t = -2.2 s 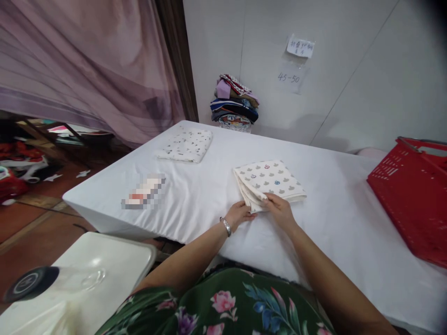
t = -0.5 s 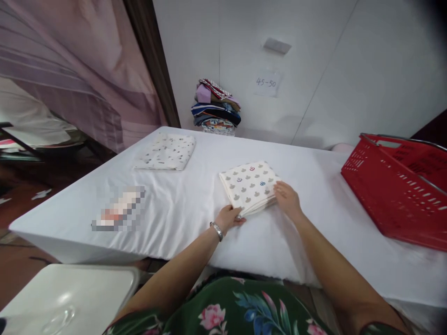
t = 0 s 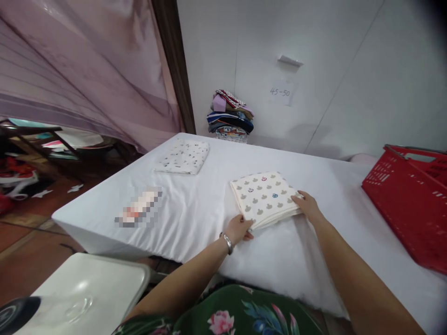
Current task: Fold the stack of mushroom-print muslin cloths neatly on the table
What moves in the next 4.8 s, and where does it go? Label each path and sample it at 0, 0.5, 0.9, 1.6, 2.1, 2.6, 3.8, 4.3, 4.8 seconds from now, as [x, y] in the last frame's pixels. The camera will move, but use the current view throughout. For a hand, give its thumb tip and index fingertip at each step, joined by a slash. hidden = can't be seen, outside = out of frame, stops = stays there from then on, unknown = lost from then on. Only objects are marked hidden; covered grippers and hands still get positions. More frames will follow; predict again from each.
left hand: [255, 220]/[250, 221] [256, 197]/[255, 187] [252, 198]/[249, 187] [252, 197]/[248, 186] [252, 196]/[248, 186] [267, 204]/[261, 196] [291, 199]/[289, 200] [284, 214]/[281, 200] [271, 214]/[269, 199]
right hand: [292, 196]/[297, 192] [265, 195]/[268, 187] [263, 186]/[265, 177] [270, 174]/[269, 172] [293, 192]/[291, 198] [310, 195]/[300, 194] [298, 205]/[296, 190] [302, 204]/[297, 192] [304, 206]/[298, 195]

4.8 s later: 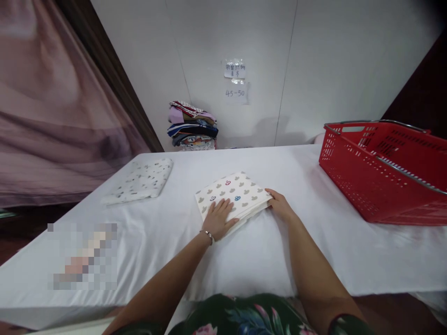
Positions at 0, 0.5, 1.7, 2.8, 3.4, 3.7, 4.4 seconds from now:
left hand: [237, 219]/[234, 203] [236, 219]/[234, 204] [232, 216]/[233, 208] [232, 214]/[234, 215] [230, 212]/[232, 215] [234, 216]/[236, 219] [237, 222]/[236, 222]
right hand: [269, 200]/[263, 190] [269, 200]/[260, 192] [267, 199]/[265, 188] [260, 202]/[255, 195] [263, 199]/[255, 194] [271, 197]/[267, 195] [274, 209]/[270, 206]

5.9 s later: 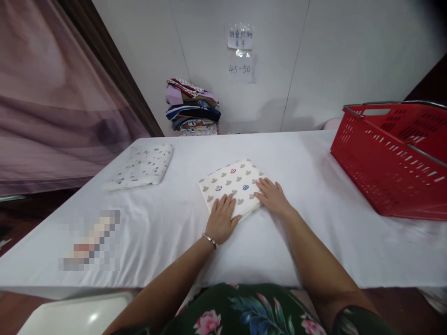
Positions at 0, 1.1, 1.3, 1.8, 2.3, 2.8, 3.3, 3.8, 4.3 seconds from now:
cream patterned muslin cloth: [235, 189] [236, 193] [232, 193] [232, 194] [229, 193] [227, 194] [229, 195] [229, 194] [232, 194]
left hand: [240, 215]/[237, 200] [221, 192]/[216, 181] [222, 192]/[216, 181] [222, 192]/[217, 181] [204, 190]/[203, 184] [218, 230]/[220, 230] [216, 224]/[219, 226] [205, 208]/[201, 200] [204, 183]/[194, 180]
right hand: [256, 194]/[255, 185] [260, 191]/[257, 184] [238, 175]/[239, 165] [235, 175]/[237, 166] [228, 213]/[226, 206] [228, 226]/[221, 218] [225, 228]/[219, 225] [226, 235]/[215, 227] [227, 236]/[216, 226]

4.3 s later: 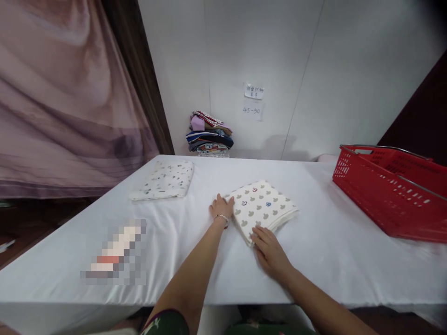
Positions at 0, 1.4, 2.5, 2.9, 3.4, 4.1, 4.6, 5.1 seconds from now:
cream patterned muslin cloth: [261, 208] [257, 211] [257, 209] [260, 211] [263, 210] [274, 205] [274, 206] [260, 214]
left hand: [232, 197]/[220, 194] [251, 213]/[246, 202] [251, 213]/[247, 203] [238, 204]/[229, 196] [238, 204]/[228, 193] [259, 223]/[256, 207] [248, 222]/[260, 213] [218, 222]/[221, 214]
right hand: [260, 248]/[250, 237] [243, 191]/[244, 181] [272, 194]/[276, 187] [276, 199]/[282, 198] [282, 201]/[282, 206] [303, 211]/[298, 212] [299, 213]/[296, 212] [283, 257]/[280, 260]

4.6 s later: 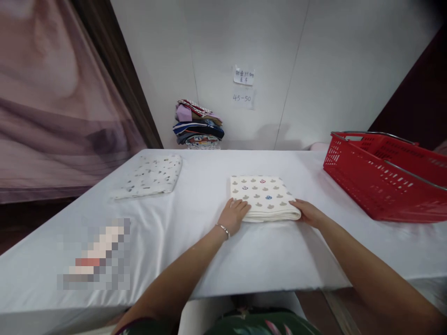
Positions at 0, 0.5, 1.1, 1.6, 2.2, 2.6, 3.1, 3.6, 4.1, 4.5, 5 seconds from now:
cream patterned muslin cloth: [263, 198] [248, 207] [250, 203] stops
left hand: [238, 215]/[250, 206] [207, 217]/[210, 208] [216, 207]/[212, 203] [216, 208]/[217, 208] [225, 209]/[225, 212] [221, 208]/[224, 210] [217, 205]/[216, 209] [217, 203]/[216, 204] [216, 199]/[214, 199] [210, 200]/[210, 198] [214, 205]/[212, 202]
right hand: [288, 203]/[286, 202] [270, 249]/[268, 252] [235, 225]/[234, 211] [242, 214]/[238, 210] [238, 212]/[235, 213] [232, 216]/[234, 213] [236, 209]/[237, 210] [233, 215]/[232, 211] [227, 223]/[231, 214] [235, 211]/[236, 211] [234, 213]/[235, 213]

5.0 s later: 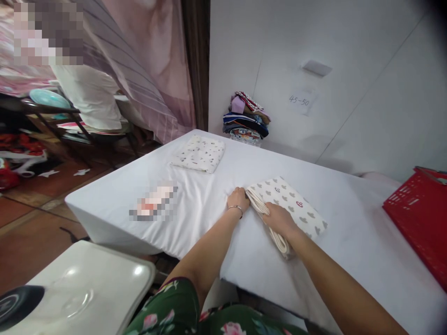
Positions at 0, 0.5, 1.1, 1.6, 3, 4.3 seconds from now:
left hand: [247, 198]/[245, 194] [248, 195]/[246, 194] [245, 193]/[246, 186] [247, 188]/[244, 185] [253, 193]/[249, 185] [250, 195]/[248, 185]
right hand: [266, 213]/[267, 213] [271, 211]/[270, 211] [270, 213]/[269, 214] [267, 214]/[266, 213] [262, 201]/[260, 195] [259, 203]/[258, 199]

